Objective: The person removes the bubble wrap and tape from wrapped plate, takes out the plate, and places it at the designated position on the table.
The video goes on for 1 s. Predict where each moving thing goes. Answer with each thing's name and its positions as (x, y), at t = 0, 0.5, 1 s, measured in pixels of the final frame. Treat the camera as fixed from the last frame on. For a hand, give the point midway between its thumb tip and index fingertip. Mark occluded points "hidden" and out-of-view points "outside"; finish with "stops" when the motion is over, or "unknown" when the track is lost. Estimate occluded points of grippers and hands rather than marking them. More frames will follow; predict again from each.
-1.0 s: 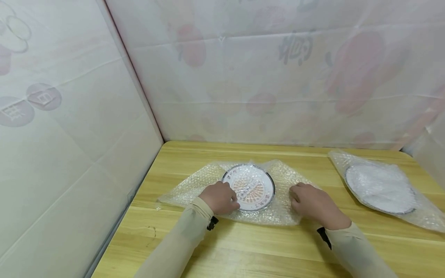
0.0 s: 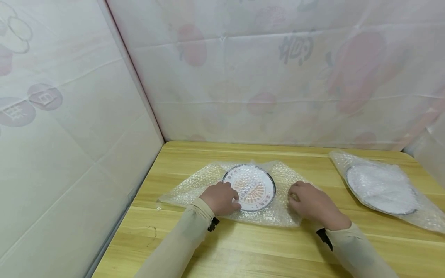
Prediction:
left hand: (245, 206) (254, 210) (259, 209)

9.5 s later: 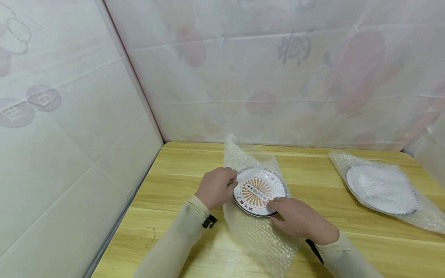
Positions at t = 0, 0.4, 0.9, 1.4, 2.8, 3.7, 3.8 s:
clear bubble wrap sheet: (258, 205) (255, 204) (253, 202) (250, 202) (242, 201) stops
left hand: (240, 186) (228, 182) (221, 172) (219, 149) (224, 197) (229, 198) (230, 198)

